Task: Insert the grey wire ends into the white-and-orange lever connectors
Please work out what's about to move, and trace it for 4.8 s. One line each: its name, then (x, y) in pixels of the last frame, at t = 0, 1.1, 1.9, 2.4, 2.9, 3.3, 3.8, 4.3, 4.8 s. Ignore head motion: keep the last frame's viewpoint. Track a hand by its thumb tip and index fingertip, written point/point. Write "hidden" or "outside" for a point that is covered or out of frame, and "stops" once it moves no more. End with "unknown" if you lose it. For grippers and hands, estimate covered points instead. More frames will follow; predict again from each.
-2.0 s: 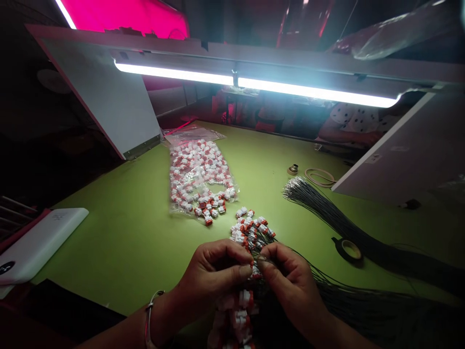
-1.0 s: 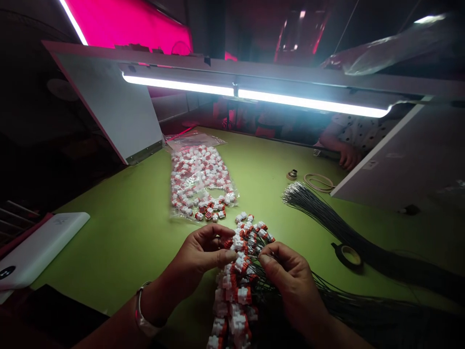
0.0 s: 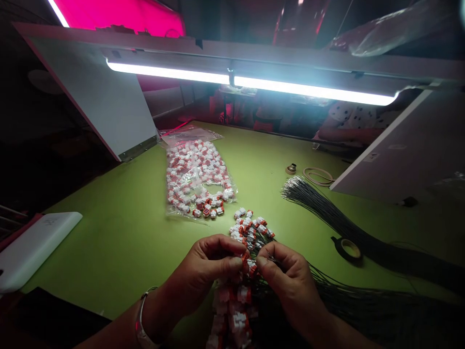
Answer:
white-and-orange lever connector: hidden hidden (216, 221) (239, 250) (244, 259) (245, 259) (251, 268) stops
left hand: (245, 263)/(241, 252) (242, 267)/(240, 260) (219, 224)/(222, 225) (244, 257)/(241, 246) (247, 264)/(244, 253) (245, 263)/(242, 253) (251, 282)/(244, 268) stops
right hand: (256, 257)/(264, 273) (268, 248)/(265, 259) (266, 256)/(264, 260) (259, 256)/(266, 265) (254, 262)/(264, 272) (256, 261)/(265, 274) (252, 263)/(263, 278) (255, 265)/(263, 283) (254, 264)/(262, 281)

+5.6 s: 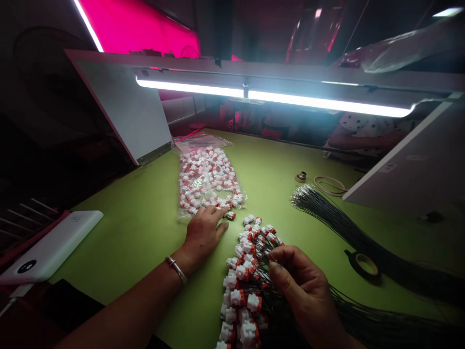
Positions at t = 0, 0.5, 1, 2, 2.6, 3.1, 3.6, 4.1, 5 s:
grey wire bundle with connectors: (267, 291) (267, 291) (267, 291) (267, 291) (267, 291) (267, 291) (267, 291) (327, 323) hidden
white-and-orange lever connector: hidden (227, 226) (249, 254) (256, 271) (259, 274) (260, 276) (251, 257) hidden hidden
left hand: (226, 221)/(230, 210) (230, 230)/(232, 223) (251, 258)/(253, 249) (254, 278)/(254, 266) (259, 282)/(256, 274) (260, 283)/(257, 275) (251, 261)/(254, 254) outside/(368, 331) unknown
right hand: (272, 263)/(272, 263) (270, 262)/(264, 262) (275, 260)/(274, 269) (266, 274)/(273, 292) (264, 272)/(271, 291) (267, 274)/(270, 294) (292, 256)/(287, 248) outside/(460, 318) unknown

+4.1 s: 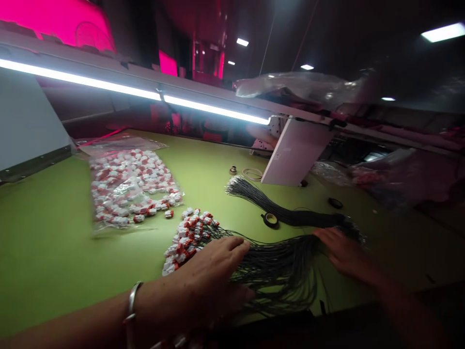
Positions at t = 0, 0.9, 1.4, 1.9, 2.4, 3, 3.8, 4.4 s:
grey wire bundle with connectors: (243, 264) (268, 276) (255, 196) (219, 222) (215, 227) (215, 238) (215, 242) (221, 251)
black tape roll: (270, 220) (270, 220) (270, 220) (270, 220) (270, 220) (231, 244) (212, 230) (213, 231)
left hand: (247, 294)/(257, 251) (409, 210)/(336, 116) (260, 224)/(268, 214) (220, 247)/(228, 242) (228, 238)/(217, 239) (232, 215)/(228, 245) (232, 241)/(226, 239) (230, 256)/(224, 241)
right hand: (331, 249)/(309, 233) (356, 143)/(351, 112) unknown

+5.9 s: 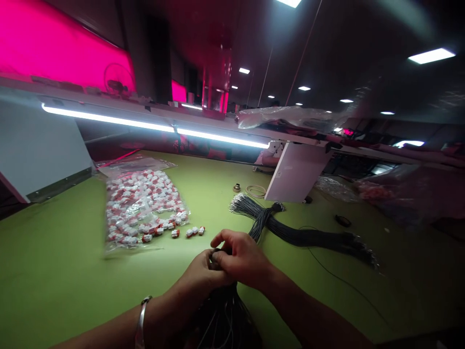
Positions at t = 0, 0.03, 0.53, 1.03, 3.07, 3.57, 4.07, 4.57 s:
grey wire bundle with connectors: (227, 281) (227, 285) (230, 269) (221, 261) (395, 223) stops
black tape roll: (216, 258) (217, 254) (242, 278) (274, 309) (283, 252) (283, 252) (283, 252) hidden
bunch of loose grey wires: (305, 238) (305, 238) (305, 238) (305, 238) (292, 235) (299, 233) (307, 229) (319, 224)
left hand: (237, 280)/(229, 268) (237, 278)/(230, 266) (246, 260)/(228, 269) (236, 255)/(220, 267) (234, 257)/(236, 240) (236, 265)/(242, 249) (252, 274)/(263, 259) (334, 249)/(339, 227)
right hand: (216, 255)/(212, 248) (217, 253)/(212, 245) (230, 269)/(240, 280) (272, 303)/(269, 295) (338, 239)/(336, 233) unknown

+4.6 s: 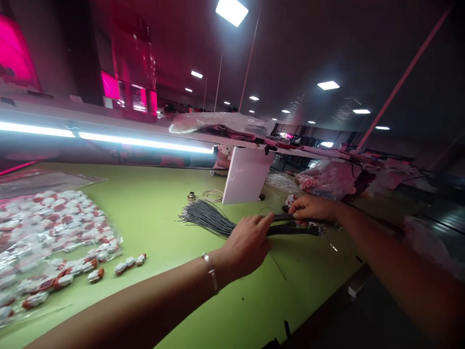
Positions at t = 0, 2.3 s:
bunch of loose grey wires: (267, 223) (267, 236)
left hand: (274, 247)/(277, 225) (312, 241)/(311, 244)
right hand: (291, 217)/(291, 218) (322, 241)/(320, 226)

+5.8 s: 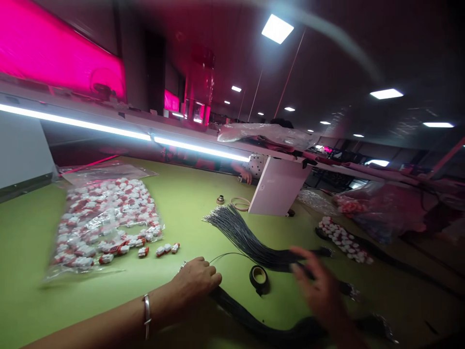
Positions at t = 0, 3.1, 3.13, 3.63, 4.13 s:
bunch of loose grey wires: (280, 334) (247, 304) (246, 304) (239, 309) hidden
right hand: (301, 268)/(297, 252) (218, 327)/(227, 302) (219, 327)/(227, 302) (209, 313)/(213, 282) (270, 253)/(270, 245)

